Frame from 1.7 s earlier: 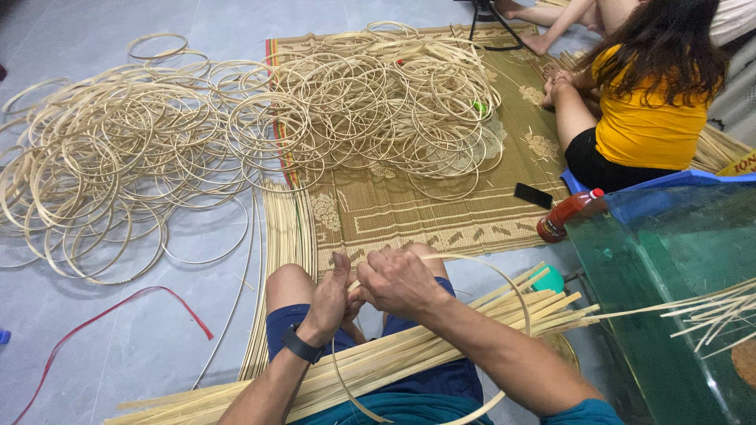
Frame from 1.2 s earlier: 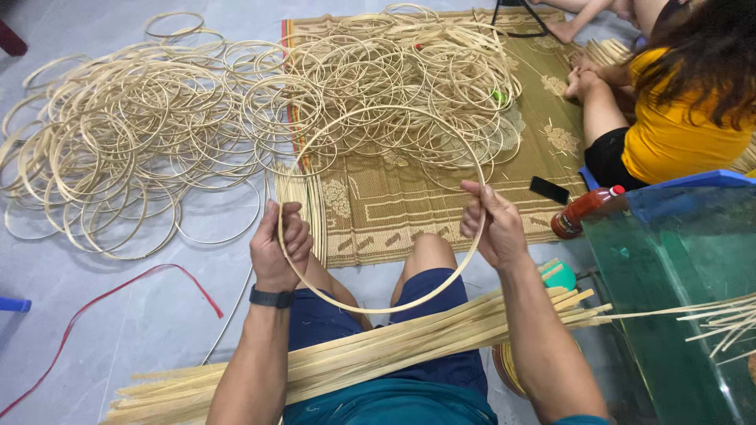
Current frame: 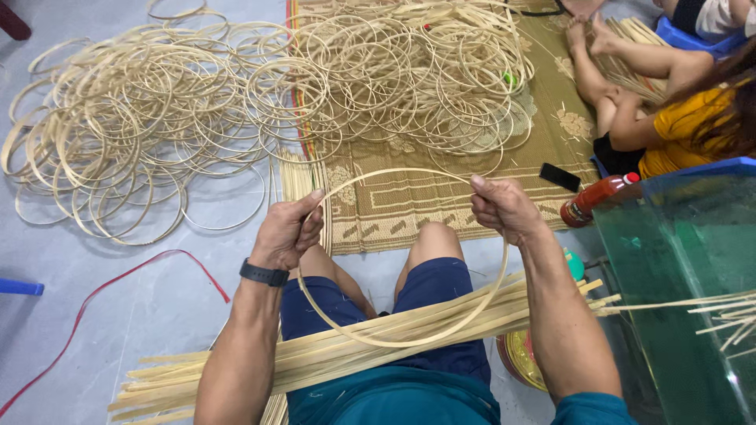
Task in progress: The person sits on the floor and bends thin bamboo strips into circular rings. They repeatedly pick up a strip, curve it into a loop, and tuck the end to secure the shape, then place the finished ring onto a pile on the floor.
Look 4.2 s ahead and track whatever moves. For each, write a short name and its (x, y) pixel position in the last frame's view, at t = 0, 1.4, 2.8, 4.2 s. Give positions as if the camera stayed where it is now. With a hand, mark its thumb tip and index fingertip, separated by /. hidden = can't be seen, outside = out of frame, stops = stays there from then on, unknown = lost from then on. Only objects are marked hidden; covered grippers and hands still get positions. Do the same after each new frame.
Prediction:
thin bamboo binding strip: hidden (375, 322) hidden (470, 266)
left hand: (316, 192)/(314, 217) (350, 337)/(348, 322) (249, 276)/(263, 278) (392, 336)/(394, 334)
right hand: (478, 178)/(490, 207) (404, 329)/(396, 311) (542, 268)/(524, 258) (518, 220)/(494, 208)

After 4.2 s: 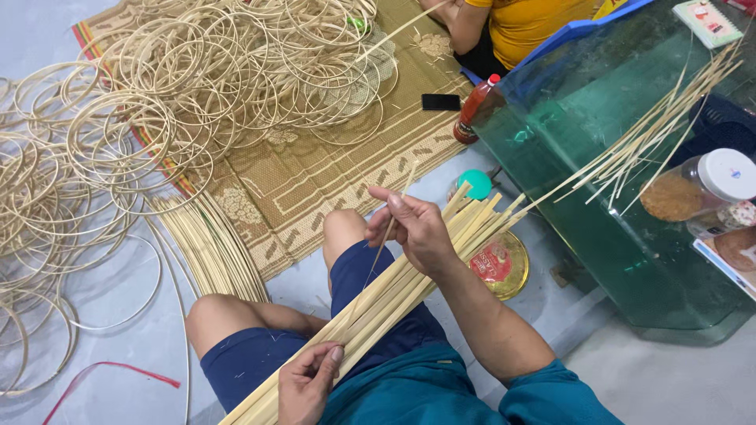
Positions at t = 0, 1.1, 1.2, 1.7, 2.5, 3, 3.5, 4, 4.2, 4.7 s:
flat bamboo strip: hidden (362, 282) (357, 258) (334, 302) (389, 270) (317, 306) (218, 355) (234, 334) stops
thin bamboo binding strip: (378, 254) (439, 195) (449, 190) (489, 171) hidden hidden (256, 305) (267, 299) (272, 296) (282, 290)
left hand: (338, 353)/(340, 348) (311, 345)/(307, 348) (296, 336)/(293, 341) (294, 340)/(287, 330) (220, 373)/(216, 377) (86, 368)/(97, 373) (201, 286)/(206, 305) (247, 280)/(254, 295) (247, 282)/(252, 295) (252, 294)/(259, 301)
right hand: (396, 197)/(373, 190) (428, 203)/(407, 210) (423, 207)/(410, 217) (480, 167)/(472, 157) (586, 130)/(628, 115) (451, 108)/(467, 78) (282, 279)/(236, 300) (288, 278)/(239, 298) (281, 273)/(250, 279) (285, 277)/(255, 270)

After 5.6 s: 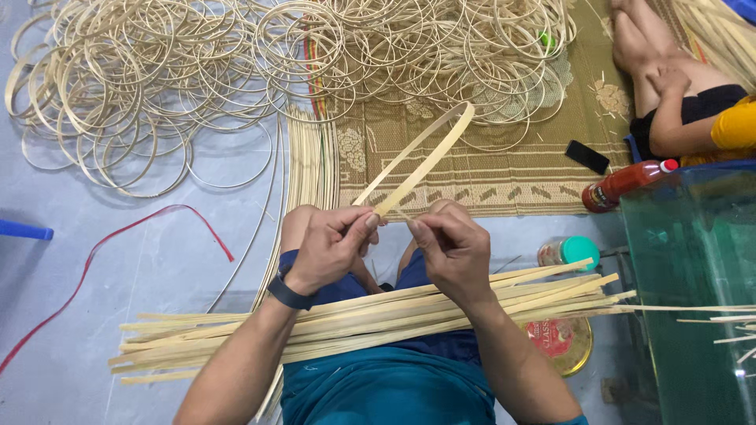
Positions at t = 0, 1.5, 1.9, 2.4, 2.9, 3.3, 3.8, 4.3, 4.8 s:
flat bamboo strip: (411, 165) (430, 203) (455, 214) (391, 179) (457, 229) (390, 168) (332, 145) (387, 194) (447, 202)
thin bamboo binding strip: (403, 215) (407, 246) (399, 237) (355, 295) (390, 251) (324, 234) hidden hidden hidden
left hand: (377, 219)/(385, 226) (368, 235)/(377, 238) (384, 254)/(389, 256) (369, 240)/(376, 239) (393, 275)/(406, 267) (363, 230)/(368, 215) (299, 187)/(318, 196) (377, 247)/(386, 241) (377, 279)/(389, 280)
right hand: (412, 222)/(414, 221) (442, 234)/(434, 242) (412, 186)/(394, 195) (387, 273)/(384, 275) (396, 204)/(379, 218) (366, 253)/(373, 234) (415, 247)/(411, 247) (388, 243)/(385, 230) (413, 209)/(410, 213)

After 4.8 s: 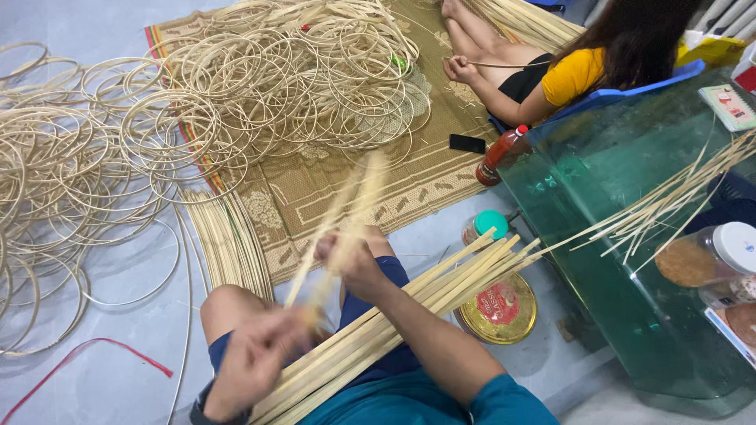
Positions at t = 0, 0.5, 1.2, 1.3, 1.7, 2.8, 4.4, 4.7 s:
flat bamboo strip: (340, 236) (255, 195) (326, 234) (312, 238) (299, 229) (298, 232) (199, 222) (235, 217)
thin bamboo binding strip: hidden (260, 233) (310, 274) (308, 279) (301, 283) (310, 292) hidden hidden
thin bamboo binding strip: hidden hidden hidden hidden hidden hidden (604, 212) (555, 226)
left hand: (300, 331)/(314, 327) (246, 264)/(261, 258) (312, 282)/(321, 279) (309, 284)/(321, 286) (279, 286)/(291, 288) (272, 285)/(284, 292) (226, 302)/(228, 289) (245, 293)/(248, 279)
right hand: (320, 253)/(320, 258) (341, 247)/(331, 248) (313, 269)/(317, 273) (312, 272)/(315, 277) (325, 294)/(319, 306) (342, 305)/(343, 317) (548, 242)/(543, 235) (563, 206)/(555, 197)

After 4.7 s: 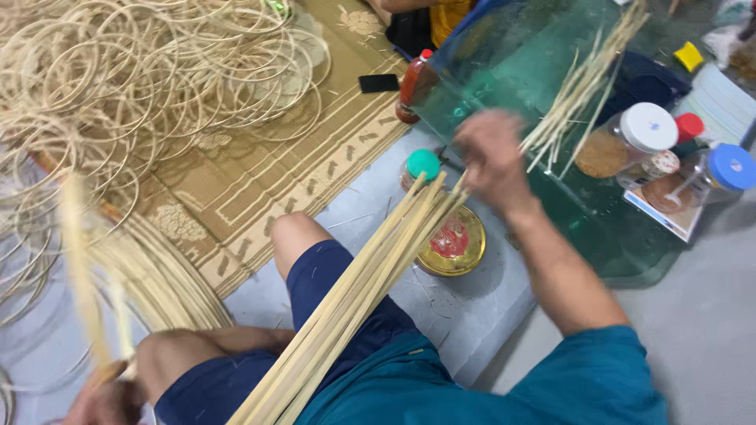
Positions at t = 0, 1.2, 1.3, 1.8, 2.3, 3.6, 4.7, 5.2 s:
flat bamboo strip: (92, 277) (196, 272) (201, 272) (185, 274) (172, 290) (181, 294) (193, 266) (273, 263)
thin bamboo binding strip: (476, 163) (224, 334) (225, 331) (238, 323) (235, 281) (245, 329) (144, 372) (245, 346)
left hand: (144, 361)/(143, 341) (197, 347)/(213, 338) (199, 347)/(215, 338) (207, 347)/(213, 326) (213, 349)/(215, 334) (213, 346)/(218, 335) (195, 345)/(206, 335) (251, 352)/(262, 338)
right hand: (474, 148)/(464, 141) (243, 330)/(248, 328) (240, 325)/(245, 322) (258, 307)/(264, 312) (254, 296)/(253, 299) (264, 322)/(262, 321) (218, 364)/(222, 365) (180, 335)/(197, 348)

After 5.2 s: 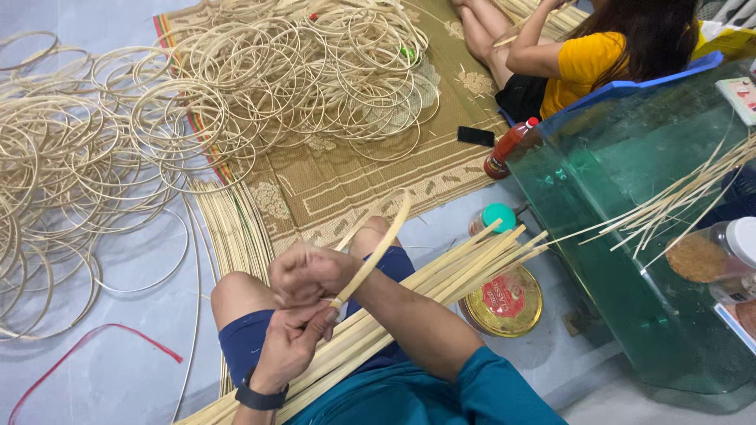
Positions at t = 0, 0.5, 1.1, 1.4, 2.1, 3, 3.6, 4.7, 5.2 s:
flat bamboo strip: (369, 246) (310, 242) (380, 258) (277, 247) (382, 255) (273, 258) (242, 314) (194, 338) (177, 290)
thin bamboo binding strip: (331, 302) (208, 333) (298, 287) (274, 293) (348, 312) (247, 294) (268, 309) (284, 286) (295, 286)
left hand: (330, 312)/(339, 305) (316, 294)/(321, 290) (344, 323)/(352, 319) (296, 301)/(302, 287) (351, 327)/(359, 320) (239, 308)/(222, 294) (266, 327)/(261, 325) (277, 277)/(276, 294) (297, 290)/(308, 312)
right hand: (289, 273)/(295, 289) (315, 295)/(306, 290) (296, 276)/(295, 289) (310, 299)/(308, 287) (299, 288)/(304, 305) (255, 294)/(243, 296) (271, 316)/(269, 312) (291, 294)/(294, 290) (298, 281)/(290, 285)

